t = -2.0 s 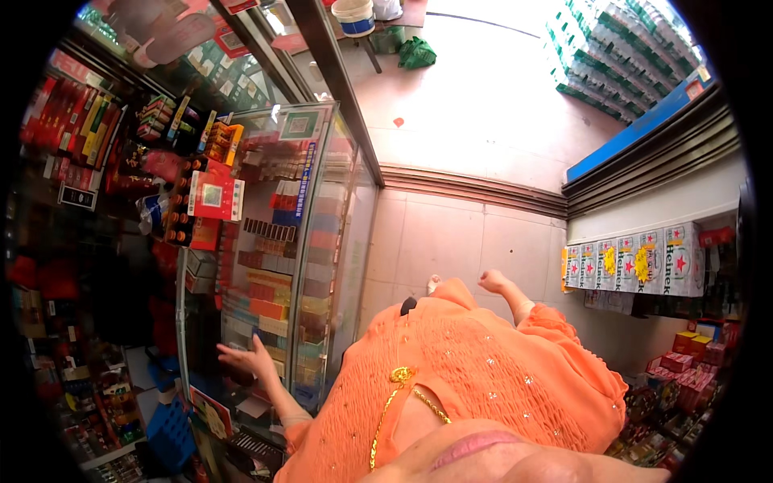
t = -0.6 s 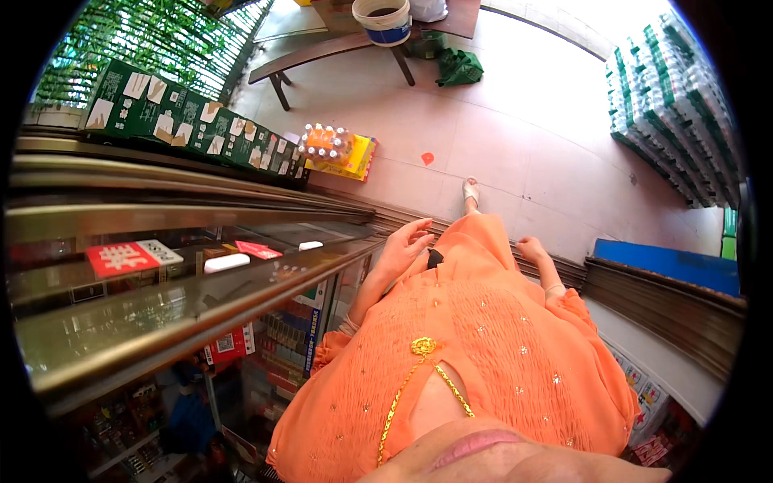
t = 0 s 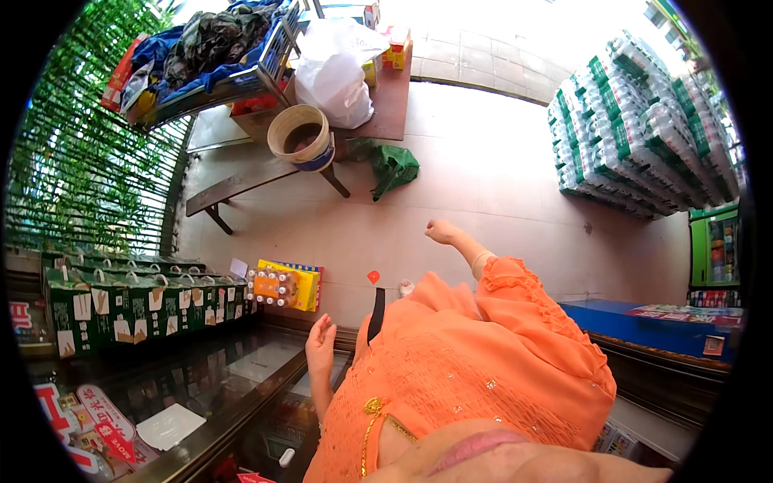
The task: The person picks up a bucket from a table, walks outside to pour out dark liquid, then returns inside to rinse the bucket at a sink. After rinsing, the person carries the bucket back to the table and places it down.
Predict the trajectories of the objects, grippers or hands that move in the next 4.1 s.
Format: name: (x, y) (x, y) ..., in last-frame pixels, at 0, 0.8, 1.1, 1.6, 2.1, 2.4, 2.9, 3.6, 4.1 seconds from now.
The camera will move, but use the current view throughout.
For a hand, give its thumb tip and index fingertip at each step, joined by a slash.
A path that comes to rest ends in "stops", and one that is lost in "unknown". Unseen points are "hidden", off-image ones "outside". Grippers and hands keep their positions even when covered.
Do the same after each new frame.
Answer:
left hand: (335, 327)/(327, 315) (281, 220)/(280, 209) (268, 235)/(266, 228) (248, 250)/(246, 251) (266, 260)/(264, 267) (269, 254)/(267, 262) (254, 226)/(253, 231) (222, 199)/(221, 199) (217, 218)/(216, 219)
right hand: (426, 233)/(429, 229) (429, 244)/(434, 245) (399, 210)/(402, 216) (334, 159)/(336, 178) (346, 151)/(333, 165) (347, 156)/(339, 171) (318, 139)/(315, 148) (303, 136)/(307, 143) (301, 127)/(299, 138)

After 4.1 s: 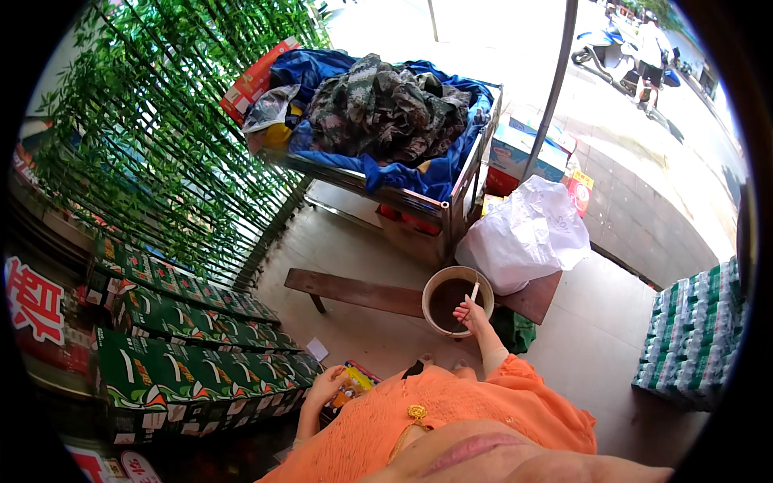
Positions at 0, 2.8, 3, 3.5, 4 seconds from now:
white plastic bucket with blue label: (458, 302) (649, 382) (663, 355) (677, 303) (683, 272)
left hand: (347, 374)/(342, 366) (653, 275)/(645, 267) (655, 257)/(648, 249) (646, 189)/(639, 184) (644, 177)/(637, 174)
right hand: (468, 294)/(461, 304) (648, 388)/(646, 394) (662, 364)/(660, 370) (683, 318)/(682, 321) (683, 276)/(682, 279)

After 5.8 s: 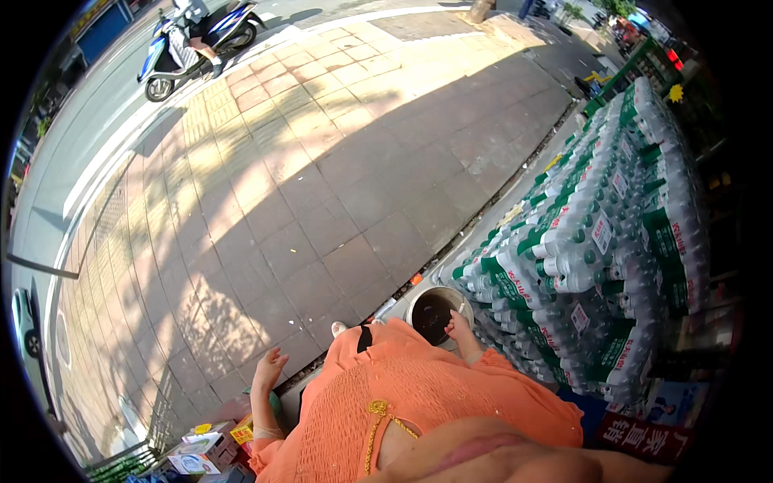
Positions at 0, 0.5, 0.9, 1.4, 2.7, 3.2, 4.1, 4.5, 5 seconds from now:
white plastic bucket with blue label: (438, 314) (431, 306) (420, 296) (409, 296) (418, 295) (419, 299) (421, 302) (424, 308) (427, 305)
left hand: (287, 357)/(278, 348) (294, 357)/(283, 349) (287, 362)/(276, 355) (293, 380)/(282, 374) (300, 372)/(288, 367) (299, 374)/(289, 369) (302, 370)/(291, 363) (304, 362)/(293, 355) (305, 355)/(294, 348)
right hand: (449, 307)/(451, 313) (448, 303)/(450, 309) (439, 296)/(440, 303) (429, 292)/(433, 299) (433, 291)/(436, 299) (432, 293)/(435, 299) (436, 297)/(439, 303) (441, 304)/(444, 310) (441, 301)/(444, 310)

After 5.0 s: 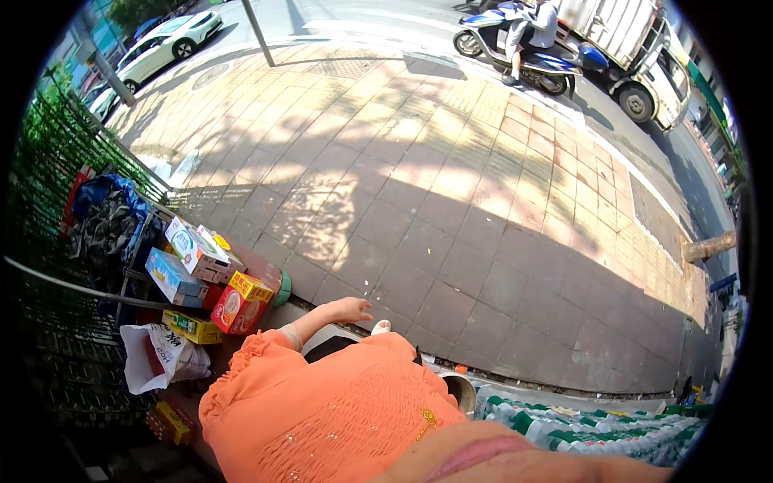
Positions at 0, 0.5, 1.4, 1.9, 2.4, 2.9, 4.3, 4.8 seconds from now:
white plastic bucket with blue label: (457, 391) (458, 378) (454, 362) (451, 355) (432, 340) (378, 308) (285, 330) (330, 307)
left hand: (368, 318)/(365, 305) (352, 328)/(348, 314) (334, 342)/(327, 330) (320, 340)/(315, 337) (300, 352)/(299, 352) (289, 338)/(288, 342) (279, 382)/(295, 381) (316, 351)/(326, 362)
right hand: (466, 400)/(461, 406) (468, 387)/(464, 394) (469, 373)/(466, 379) (469, 365)/(466, 371) (444, 335)/(446, 339) (384, 303)/(392, 306) (258, 332)/(274, 324) (332, 291)/(341, 289)

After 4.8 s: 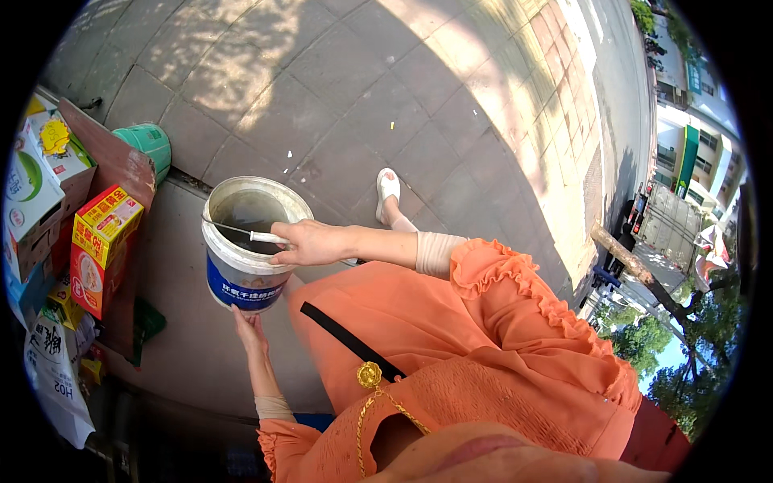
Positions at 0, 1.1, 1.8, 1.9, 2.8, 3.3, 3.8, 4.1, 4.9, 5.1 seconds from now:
white plastic bucket with blue label: (254, 242) (486, 145) (268, 195) (335, 159) (462, 168) (441, 219) (363, 258) (366, 228) (168, 406) (170, 461)
left hand: (232, 304)/(242, 303) (426, 175)/(428, 182) (241, 260)/(240, 269) (313, 209)/(300, 214) (453, 218)/(436, 208) (365, 306)/(329, 287) (303, 450)/(284, 443) (341, 454)/(334, 452) outside/(303, 482) (315, 479)/(313, 472)
right hand: (279, 262)/(292, 246) (495, 179)/(499, 172) (311, 191)/(315, 191) (376, 166)/(377, 171) (466, 184)/(459, 185) (505, 281)/(502, 275) (390, 255)/(405, 252) (344, 194)/(363, 198) (154, 405)/(164, 402) (156, 460)/(162, 457)

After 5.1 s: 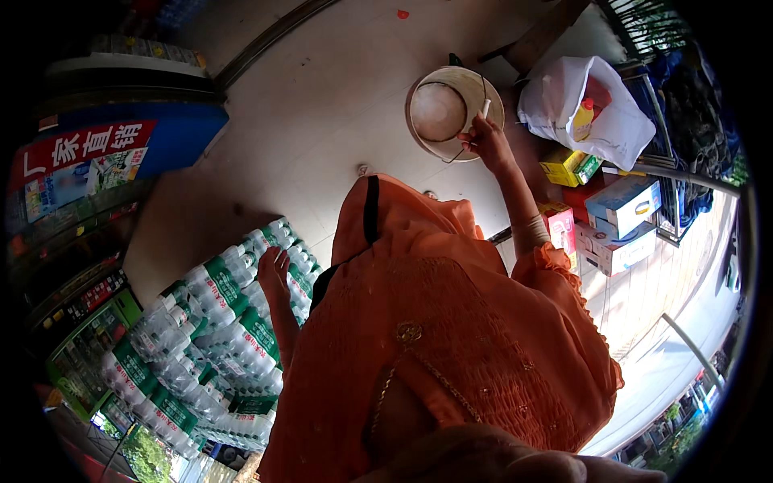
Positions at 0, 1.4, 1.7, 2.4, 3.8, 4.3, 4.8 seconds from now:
white plastic bucket with blue label: (453, 114) outside outside outside hidden hidden hidden
left hand: (270, 252)/(274, 247) (172, 57)/(172, 68) outside outside unknown
right hand: (480, 114)/(475, 126) outside outside outside unknown

